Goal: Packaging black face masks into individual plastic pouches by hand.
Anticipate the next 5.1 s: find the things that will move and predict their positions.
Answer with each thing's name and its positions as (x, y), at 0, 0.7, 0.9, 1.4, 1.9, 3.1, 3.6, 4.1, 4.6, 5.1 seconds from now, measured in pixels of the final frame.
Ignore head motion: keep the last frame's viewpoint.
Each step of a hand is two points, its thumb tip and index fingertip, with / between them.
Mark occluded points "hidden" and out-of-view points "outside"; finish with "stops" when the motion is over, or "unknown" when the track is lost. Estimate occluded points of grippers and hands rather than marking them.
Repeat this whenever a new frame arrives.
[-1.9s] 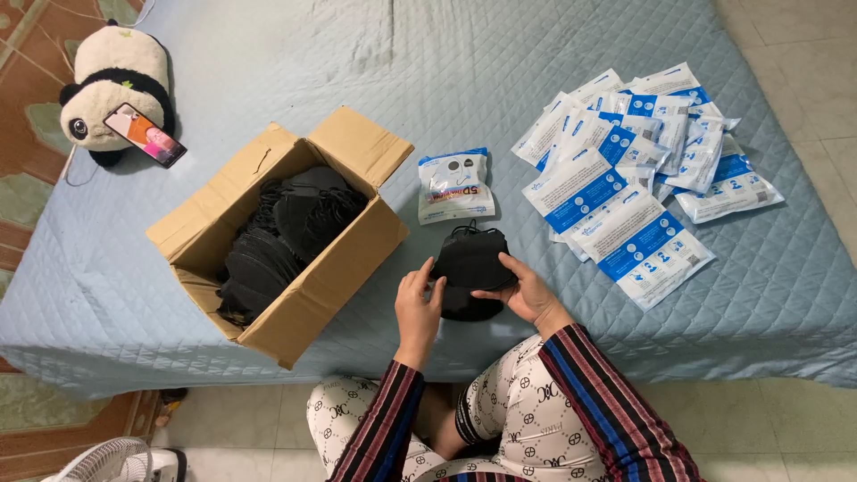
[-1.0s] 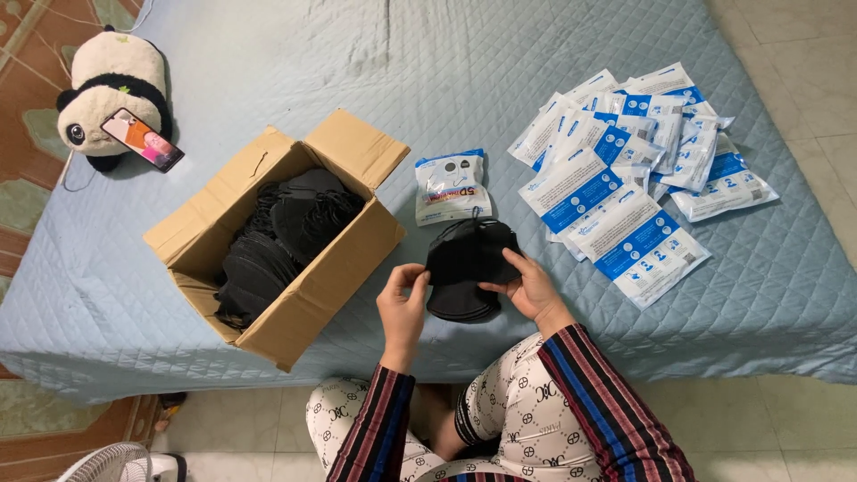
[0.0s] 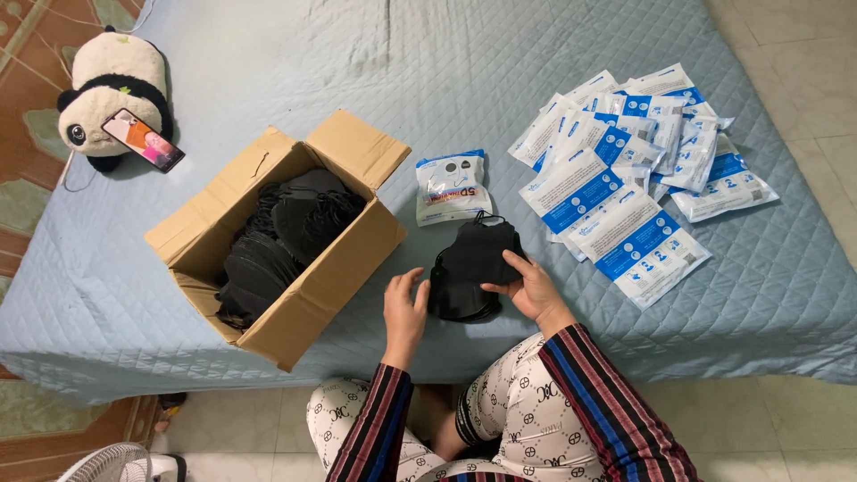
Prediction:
bunch of black face masks: (482, 253) (476, 258) (495, 245) (508, 234) (489, 244) (474, 256) (521, 229) (489, 244) (473, 260) (471, 262)
left hand: (428, 282)/(421, 271) (439, 275)/(439, 276) (426, 271)/(425, 268) (428, 297)/(424, 289) (441, 291)/(418, 272) (436, 274)/(437, 276) (414, 275)/(406, 272) (432, 304)/(420, 289) (440, 283)/(430, 266) (440, 283)/(430, 265)
right hand: (508, 252)/(499, 243) (500, 254)/(490, 246) (517, 243)/(507, 236) (534, 235)/(524, 233) (516, 244)/(508, 233) (502, 253)/(490, 245) (547, 234)/(538, 232) (516, 244)/(510, 238) (497, 260)/(492, 251) (495, 260)/(489, 253)

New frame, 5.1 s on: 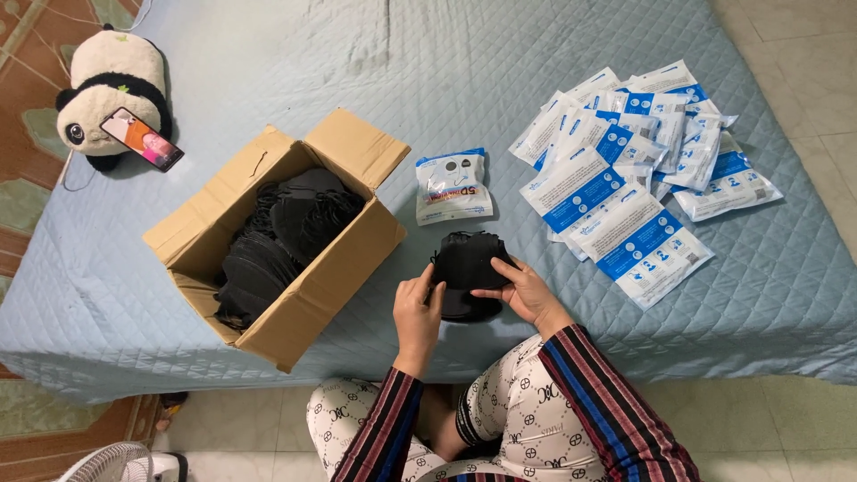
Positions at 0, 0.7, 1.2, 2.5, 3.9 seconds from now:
bunch of black face masks: (471, 261) (515, 234) (479, 256) (507, 237) (469, 262)
left hand: (441, 282)/(431, 264) (432, 301)/(427, 285) (427, 281)/(423, 267) (426, 295)/(421, 285) (440, 287)/(436, 274)
right hand: (496, 260)/(490, 252) (546, 233)/(530, 231) (506, 254)/(496, 245) (535, 237)/(524, 233) (495, 262)/(483, 249)

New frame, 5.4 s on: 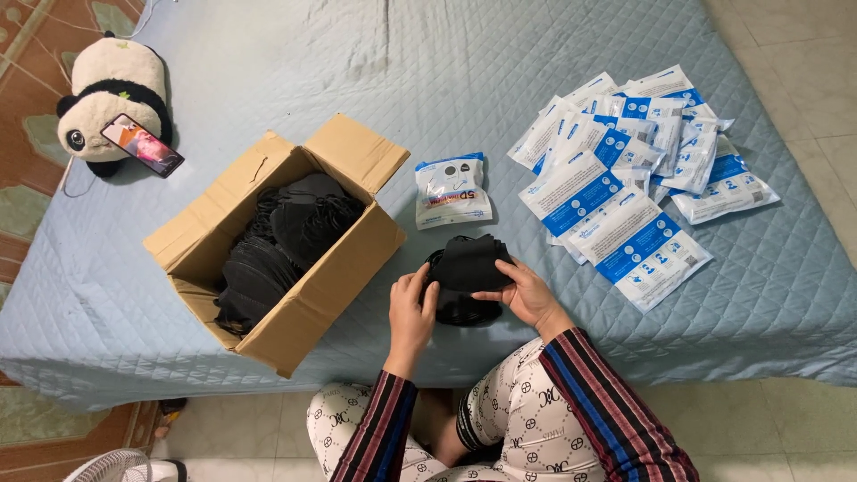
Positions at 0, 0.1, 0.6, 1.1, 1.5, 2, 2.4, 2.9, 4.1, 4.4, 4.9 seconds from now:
bunch of black face masks: (470, 264) (471, 265) (470, 264) (507, 239) (498, 247) (484, 254) (485, 252) (469, 265) (492, 252) (478, 263) (471, 266)
left hand: (434, 283)/(427, 264) (441, 287)/(431, 265) (442, 288)/(442, 287) (419, 282)/(414, 268) (426, 307)/(420, 288) (441, 295)/(424, 277) (432, 284)/(418, 265) (440, 280)/(432, 264) (437, 304)/(429, 288) (425, 280)/(424, 267) (438, 287)/(437, 280)
right hand: (500, 262)/(489, 251) (499, 262)/(487, 251) (498, 259)/(486, 250) (539, 241)/(526, 237) (533, 243)/(515, 242) (516, 249)/(504, 239) (516, 250)/(511, 240) (497, 260)/(489, 256) (520, 249)/(517, 242) (500, 261)/(498, 255) (496, 261)/(491, 257)

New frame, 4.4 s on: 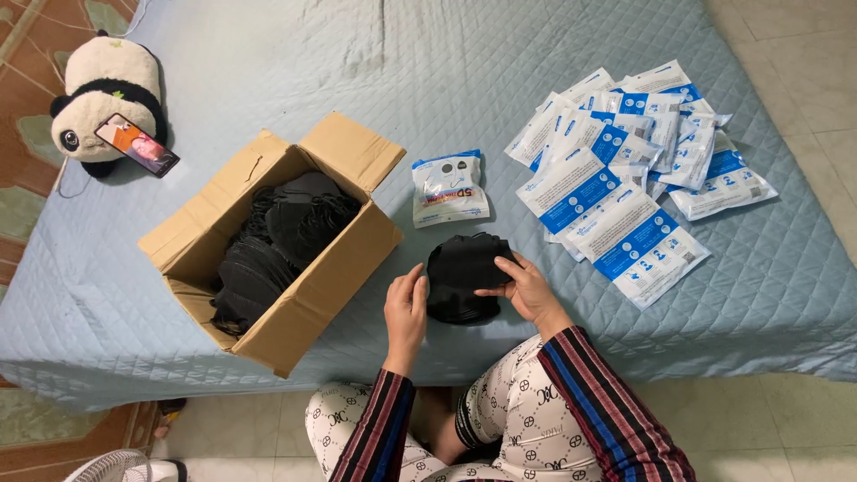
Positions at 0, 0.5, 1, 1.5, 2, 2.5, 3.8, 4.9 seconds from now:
bunch of black face masks: (475, 261) (469, 264) (511, 236) (490, 247) (466, 270) (511, 241) (499, 254) (468, 277)
left hand: (422, 279)/(422, 266) (435, 285)/(434, 279) (407, 274)/(402, 267) (433, 307)/(422, 292) (428, 288)/(428, 276) (407, 273)/(405, 264) (414, 277)/(411, 262) (426, 286)/(430, 282)
right hand: (498, 259)/(496, 253) (493, 259)/(489, 256) (538, 239)/(537, 237) (517, 246)/(517, 240) (489, 266)/(484, 260) (538, 239)/(534, 234) (520, 243)/(509, 241) (487, 274)/(480, 261)

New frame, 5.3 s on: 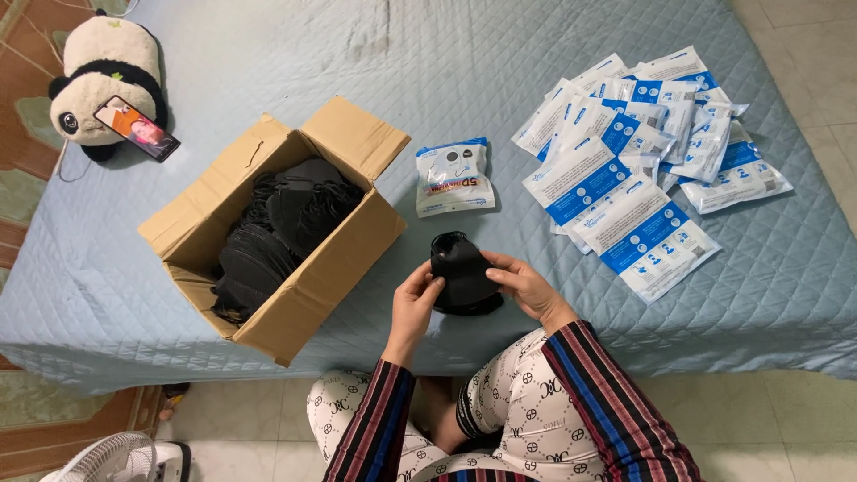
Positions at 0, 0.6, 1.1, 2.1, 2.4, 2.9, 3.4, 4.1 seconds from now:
stack of black face masks: (467, 299) (465, 278) (464, 283) (458, 278) (462, 302) (472, 301) (478, 317) (453, 280)
left hand: (441, 280)/(439, 259) (452, 281)/(434, 274) (463, 293)/(445, 281) (462, 281)/(444, 265) (448, 271)/(420, 255) (432, 275)/(409, 247) (478, 314)/(467, 281) (457, 273)/(428, 264)
right hand: (486, 273)/(479, 253) (478, 280)/(480, 261) (478, 290)/(473, 253) (468, 285)/(472, 267) (467, 301)/(466, 276) (473, 292)/(470, 256) (471, 301)/(464, 257) (546, 225)/(547, 207)

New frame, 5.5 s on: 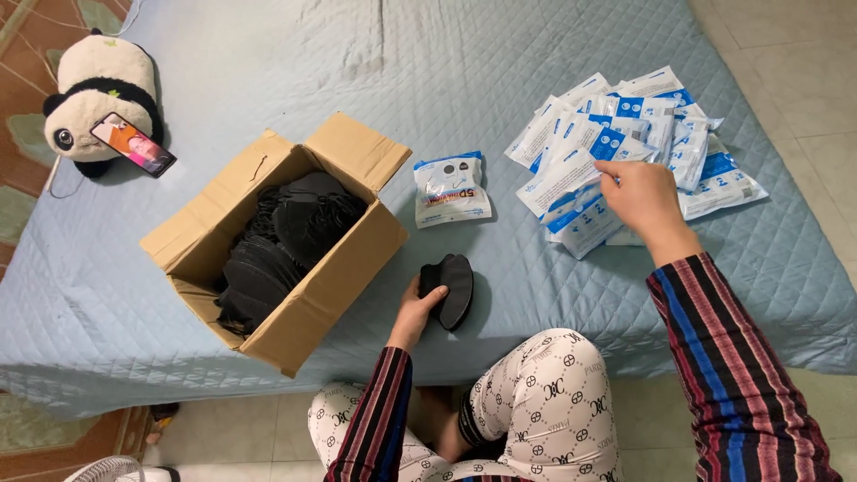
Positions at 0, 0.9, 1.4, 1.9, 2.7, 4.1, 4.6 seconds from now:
white and blue plastic pouch: (603, 214) (514, 245) (507, 257) (486, 253) (492, 250) (477, 242) (477, 249)
left hand: (456, 283)/(429, 272) (454, 290)/(428, 277) (441, 294)/(427, 278) (439, 301)/(435, 288) (452, 301)/(440, 289) (451, 296)/(431, 272) (445, 290)/(439, 276)
right hand: (609, 174)/(595, 164) (495, 256)/(497, 246) (474, 284)/(474, 268) (464, 276)/(457, 262) (467, 266)/(466, 261) (459, 278)/(463, 281) (458, 281)/(462, 284)

